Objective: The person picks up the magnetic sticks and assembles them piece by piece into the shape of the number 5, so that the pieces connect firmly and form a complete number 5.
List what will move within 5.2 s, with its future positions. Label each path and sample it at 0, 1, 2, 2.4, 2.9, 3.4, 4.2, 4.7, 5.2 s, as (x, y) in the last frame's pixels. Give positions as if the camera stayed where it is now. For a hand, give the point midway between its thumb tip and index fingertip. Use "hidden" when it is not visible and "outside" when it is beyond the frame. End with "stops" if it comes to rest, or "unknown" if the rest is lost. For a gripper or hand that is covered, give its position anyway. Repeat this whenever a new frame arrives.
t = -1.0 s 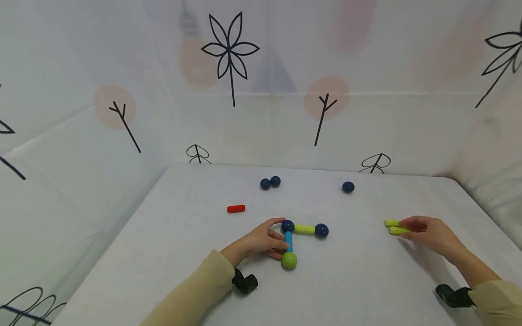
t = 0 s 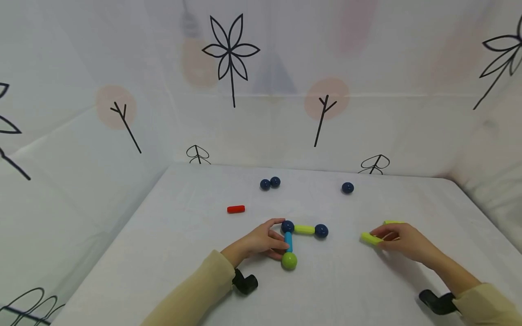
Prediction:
lime green magnetic stick: (372, 239) (334, 245) (309, 252) stops
right hand: (383, 242) (343, 248) (319, 254) (318, 252) (318, 252) (327, 240) (345, 212) (350, 199) (356, 191)

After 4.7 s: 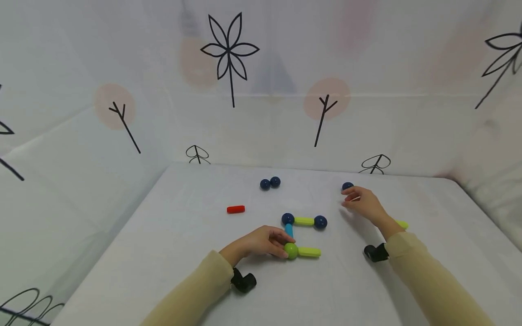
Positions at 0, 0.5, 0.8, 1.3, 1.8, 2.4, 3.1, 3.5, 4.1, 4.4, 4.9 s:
dark blue magnetic ball: (347, 187) (347, 187) (348, 188) (347, 200) (341, 211) (334, 223) (328, 239) (327, 248) (328, 254) stops
right hand: (351, 199) (357, 191) (357, 193) (354, 201) (347, 213) (340, 225) (335, 241) (335, 250) (335, 256) (337, 256) (348, 251)

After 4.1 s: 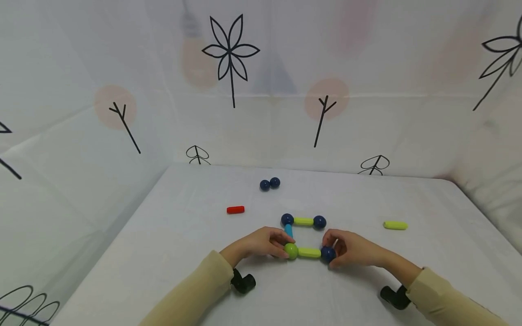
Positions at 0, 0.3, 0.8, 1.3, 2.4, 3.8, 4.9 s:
lime green magnetic stick: (396, 225) (396, 225) (396, 225) (396, 225) (396, 225) (396, 225) (377, 237)
right hand: (334, 256) (336, 256) (347, 251) (358, 246) (382, 239) (411, 224) (386, 238)

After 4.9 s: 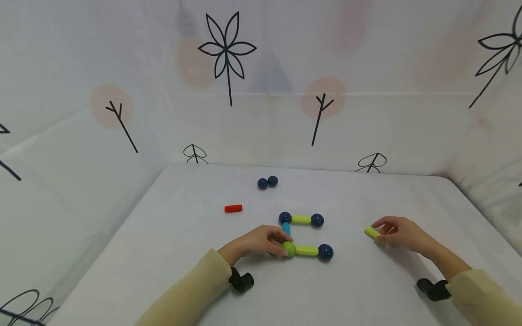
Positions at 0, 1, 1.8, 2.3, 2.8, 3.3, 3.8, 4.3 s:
lime green magnetic stick: (374, 235) (353, 255) (339, 269) (331, 272) stops
right hand: (383, 235) (358, 251) (344, 260) (334, 257) stops

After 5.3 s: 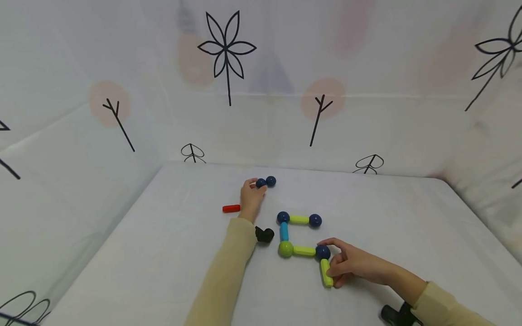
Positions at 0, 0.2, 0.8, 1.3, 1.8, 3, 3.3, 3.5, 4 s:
dark blue magnetic ball: (261, 184) (261, 184) (261, 185) (259, 189) (263, 201) (298, 239) (307, 253) (314, 267) (323, 290)
left hand: (268, 183) (268, 181) (270, 185) (267, 189) (272, 199) (306, 239) (316, 254) (322, 267) (331, 289)

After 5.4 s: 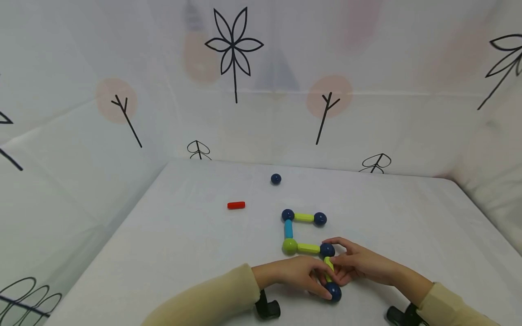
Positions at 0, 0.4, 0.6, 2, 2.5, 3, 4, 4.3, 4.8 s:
red magnetic stick: (237, 206) (237, 206) (237, 206) (237, 206) (237, 206) (237, 206) (238, 207) (247, 214) (269, 230)
left hand: (340, 291) (338, 289) (335, 286) (279, 233) (256, 212) (244, 203) (244, 209) (253, 215) (274, 232)

